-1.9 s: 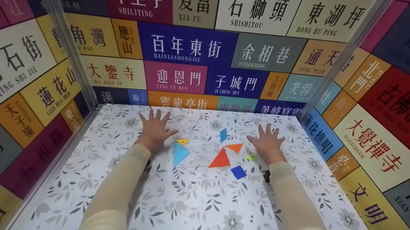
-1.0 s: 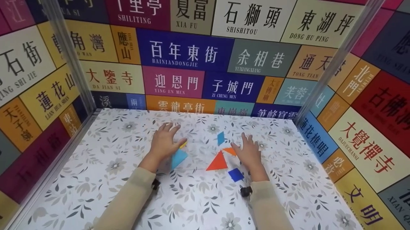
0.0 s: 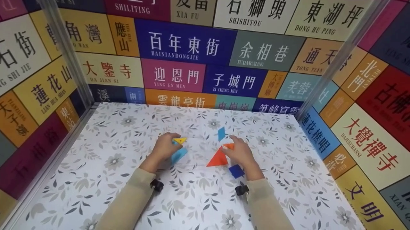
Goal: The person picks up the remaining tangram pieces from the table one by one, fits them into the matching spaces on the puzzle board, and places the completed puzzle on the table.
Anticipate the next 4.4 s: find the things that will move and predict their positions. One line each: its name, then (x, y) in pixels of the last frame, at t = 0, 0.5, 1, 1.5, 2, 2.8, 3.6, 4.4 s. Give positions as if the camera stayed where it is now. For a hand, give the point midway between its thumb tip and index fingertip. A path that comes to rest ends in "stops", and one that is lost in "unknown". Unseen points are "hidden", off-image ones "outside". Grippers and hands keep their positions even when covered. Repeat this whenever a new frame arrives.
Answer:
left hand: (186, 137) (183, 144) (181, 149) (181, 150) (181, 150) (182, 152) stops
right hand: (231, 139) (229, 145) (225, 149) (222, 150) (219, 152) (220, 151) (222, 155) (222, 155)

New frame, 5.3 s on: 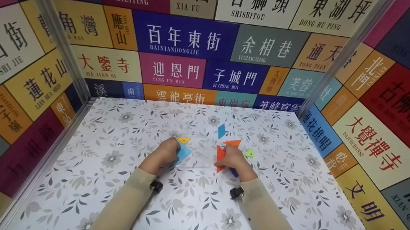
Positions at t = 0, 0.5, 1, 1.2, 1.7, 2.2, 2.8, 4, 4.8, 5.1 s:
large red-orange triangle tangram piece: (220, 155) (220, 155) (220, 155) (221, 154) (221, 154) (221, 153) (222, 151) (220, 150) (220, 145) (218, 144)
right hand: (223, 156) (223, 156) (223, 154) (223, 152) (225, 149) (228, 146) (229, 144) (228, 140) (229, 135) (226, 134)

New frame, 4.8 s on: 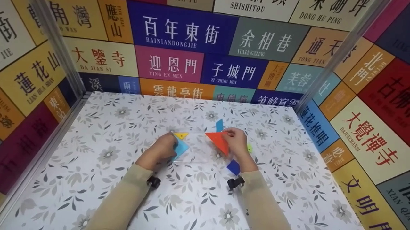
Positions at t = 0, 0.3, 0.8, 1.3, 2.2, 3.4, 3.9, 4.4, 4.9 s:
large red-orange triangle tangram piece: (218, 140) (216, 139) (209, 139) (205, 141) (203, 144) (196, 149) (195, 151) (192, 153) (191, 154)
right hand: (227, 130) (224, 130) (218, 129) (212, 130) (209, 132) (201, 137) (199, 139) (198, 140) (196, 142)

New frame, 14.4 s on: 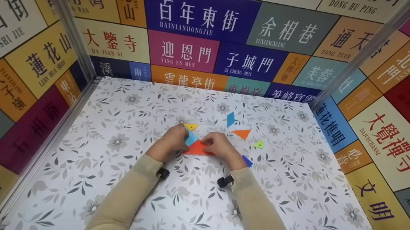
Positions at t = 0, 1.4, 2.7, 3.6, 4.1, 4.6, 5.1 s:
right hand: (205, 143) (211, 137) (228, 117) (235, 115) (228, 117) (233, 121) (234, 124)

